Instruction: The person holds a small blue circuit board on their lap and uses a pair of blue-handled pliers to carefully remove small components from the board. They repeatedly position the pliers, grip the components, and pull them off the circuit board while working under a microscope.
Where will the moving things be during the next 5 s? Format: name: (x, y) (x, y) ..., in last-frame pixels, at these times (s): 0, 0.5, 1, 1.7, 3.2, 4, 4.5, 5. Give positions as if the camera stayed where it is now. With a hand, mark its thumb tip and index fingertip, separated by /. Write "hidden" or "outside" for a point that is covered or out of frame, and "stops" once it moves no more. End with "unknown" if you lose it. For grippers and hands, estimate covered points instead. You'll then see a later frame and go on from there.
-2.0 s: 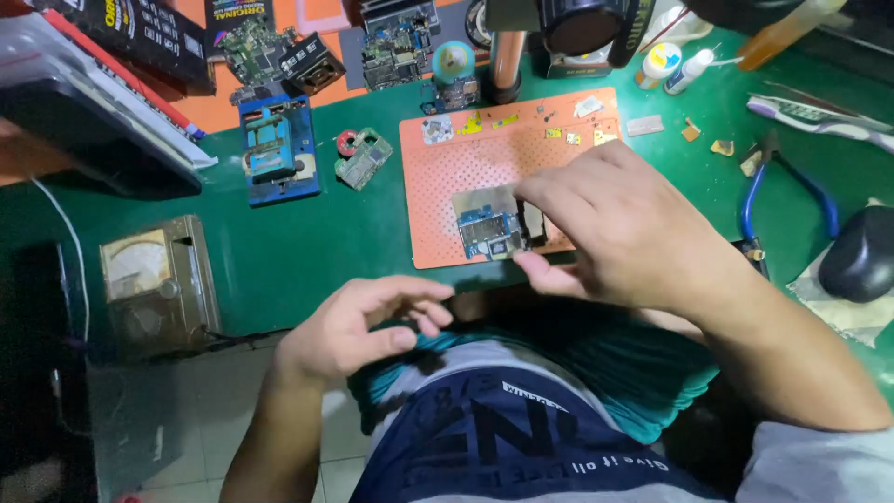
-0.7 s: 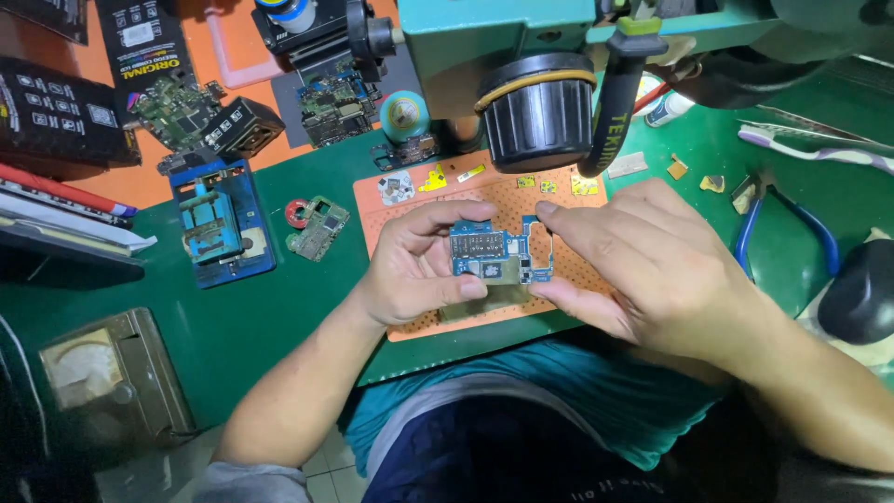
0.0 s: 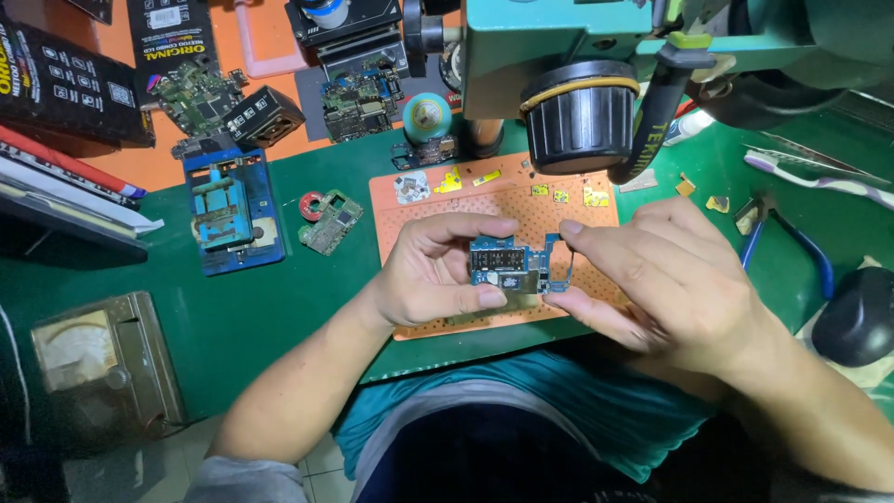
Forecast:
small blue circuit board: (517, 267) (519, 269) (518, 270) (515, 273) (506, 328) (508, 319) (514, 316) (529, 312)
blue-handled pliers: (779, 231) (779, 231) (779, 231) (779, 231) (779, 231) (755, 237) (792, 266) (623, 295)
left hand: (496, 302)/(511, 231) (498, 305)/(512, 231) (497, 306)/(511, 232) (493, 309)/(509, 234) (479, 313)/(517, 303) (486, 321)/(534, 270) (496, 318)/(544, 269) (517, 317)/(553, 262)
right hand: (550, 292)/(576, 240) (550, 309)/(577, 241) (551, 305)/(575, 245) (547, 315)/(572, 242) (556, 330)/(528, 281) (739, 264)/(799, 212) (792, 295)/(783, 238) (595, 326)/(607, 273)

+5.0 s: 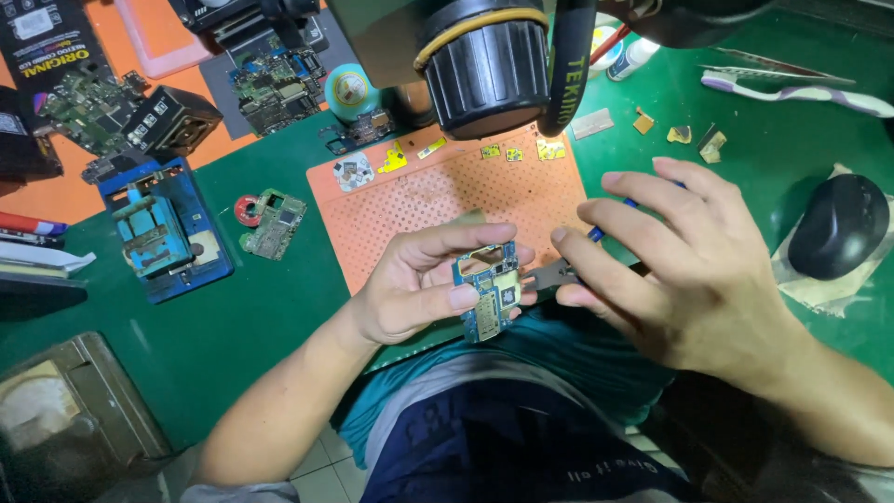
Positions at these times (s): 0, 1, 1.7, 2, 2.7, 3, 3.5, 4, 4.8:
small blue circuit board: (487, 291) (495, 294) (494, 292) (496, 277) (491, 273) (491, 273) (492, 273) stops
blue-handled pliers: (587, 254) (583, 264) (586, 268) (582, 272) (555, 291) (555, 294) (557, 292) stops
left hand: (474, 299)/(505, 233) (484, 303)/(510, 238) (486, 317)/(500, 215) (505, 299)/(472, 268) (495, 308)/(456, 303) (495, 308)/(456, 303) (494, 309)/(464, 302) (501, 306)/(471, 300) (502, 305)/(470, 304)
right hand: (555, 297)/(561, 238) (543, 287)/(570, 248) (552, 293)/(578, 249) (574, 287)/(567, 234) (540, 314)/(534, 260) (536, 317)/(536, 267) (535, 316)/(540, 270) stops

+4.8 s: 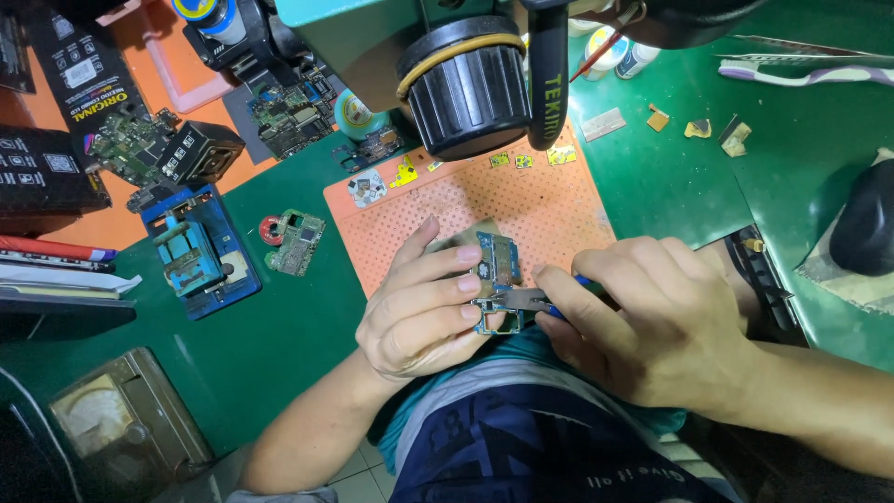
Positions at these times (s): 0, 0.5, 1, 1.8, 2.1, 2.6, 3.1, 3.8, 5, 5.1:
blue-handled pliers: (559, 300) (560, 301) (564, 291) (561, 296) (563, 297) (571, 283) (561, 280) stops
left hand: (505, 314)/(470, 315) (503, 315)/(472, 312) (504, 312)/(469, 312) (505, 308)/(474, 310) (505, 307)/(475, 312) (505, 301)/(460, 296) (508, 304)/(464, 304) (504, 298)/(470, 302) stops
right hand: (540, 318)/(545, 274) (544, 315)/(553, 280) (561, 313)/(543, 270) (545, 312)/(549, 272) (544, 315)/(552, 277) (574, 309)/(548, 252) (552, 306)/(536, 255) (552, 304)/(544, 261) (571, 302)/(535, 277) (559, 307)/(533, 259)

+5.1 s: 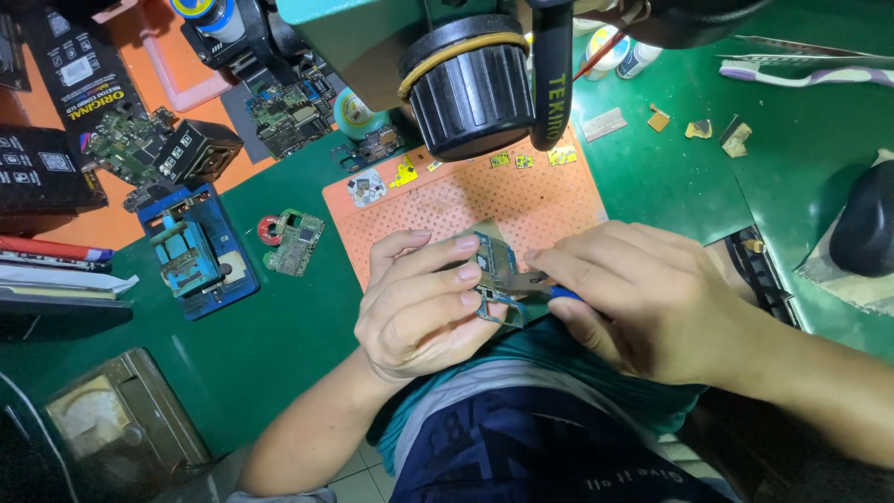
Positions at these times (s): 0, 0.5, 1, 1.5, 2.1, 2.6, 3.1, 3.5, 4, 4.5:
small blue circuit board: (497, 278) (492, 278) (493, 276) (494, 277) (505, 288) (496, 281) (496, 284) (503, 284) (486, 281) (478, 281)
left hand: (511, 301)/(465, 304) (508, 298)/(475, 304) (510, 297)/(459, 302) (511, 296)/(458, 306) (513, 318)/(469, 318) (507, 310)/(463, 320) (506, 310)/(471, 326) (518, 310)/(467, 319) (494, 320)/(454, 330) (488, 320)/(469, 337)
right hand: (558, 311)/(532, 263) (555, 308)/(544, 258) (552, 309)/(546, 259) (551, 308)/(552, 267) (565, 316)/(538, 280) (548, 312)/(542, 261) (542, 315)/(552, 279) (551, 310)/(546, 295) (551, 315)/(551, 268) (549, 313)/(548, 269)

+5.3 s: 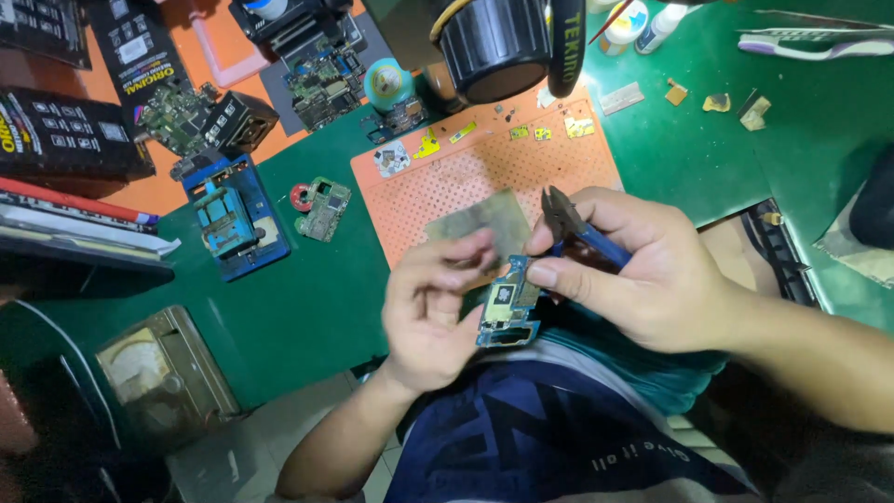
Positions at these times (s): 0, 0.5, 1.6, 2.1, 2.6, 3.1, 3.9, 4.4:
small blue circuit board: (510, 302) (497, 293) (452, 282) (455, 281) (456, 280) (480, 282) (481, 288) (483, 290)
blue-handled pliers: (583, 235) (562, 237) (527, 286) (528, 285) (531, 283) (547, 288) (533, 290) (538, 295)
left hand: (492, 304)/(457, 282) (460, 312)/(490, 263) (435, 298)/(436, 235) (444, 297)/(436, 235) (454, 298)/(430, 239) (465, 297)/(473, 233) (448, 301)/(480, 235) (452, 309)/(480, 236)
right hand: (538, 273)/(539, 248) (551, 253)/(528, 210) (515, 310)/(511, 259) (517, 310)/(516, 258) (516, 306)/(519, 261) (537, 301)/(544, 263) (530, 311)/(519, 262) (535, 312)/(532, 267)

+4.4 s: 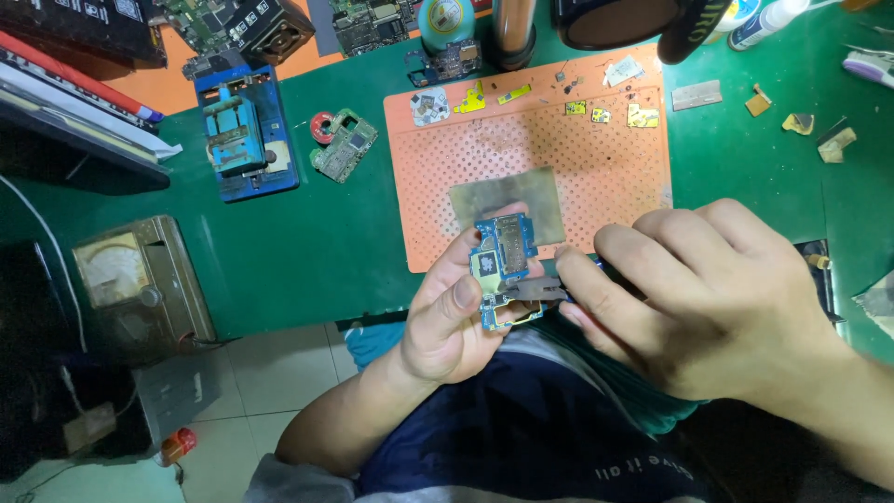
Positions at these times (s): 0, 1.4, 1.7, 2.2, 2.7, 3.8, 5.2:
small blue circuit board: (507, 270) (512, 281) (516, 288) (513, 285) (515, 287) (505, 277) (507, 270)
blue-handled pliers: (571, 288) (574, 299) (580, 304) (584, 301) (577, 303) (573, 278) (583, 269)
left hand: (473, 283)/(514, 212) (481, 307)/(519, 218) (492, 316)/(526, 227) (482, 307)/(518, 220) (486, 312)/(522, 223) (464, 290)/(511, 219) (475, 275)/(510, 219)
right hand: (564, 306)/(572, 257) (554, 314)/(585, 269) (563, 324)/(586, 279) (578, 327)/(585, 262) (562, 321)/(580, 267) (566, 311)/(575, 245) (564, 292)/(587, 233)

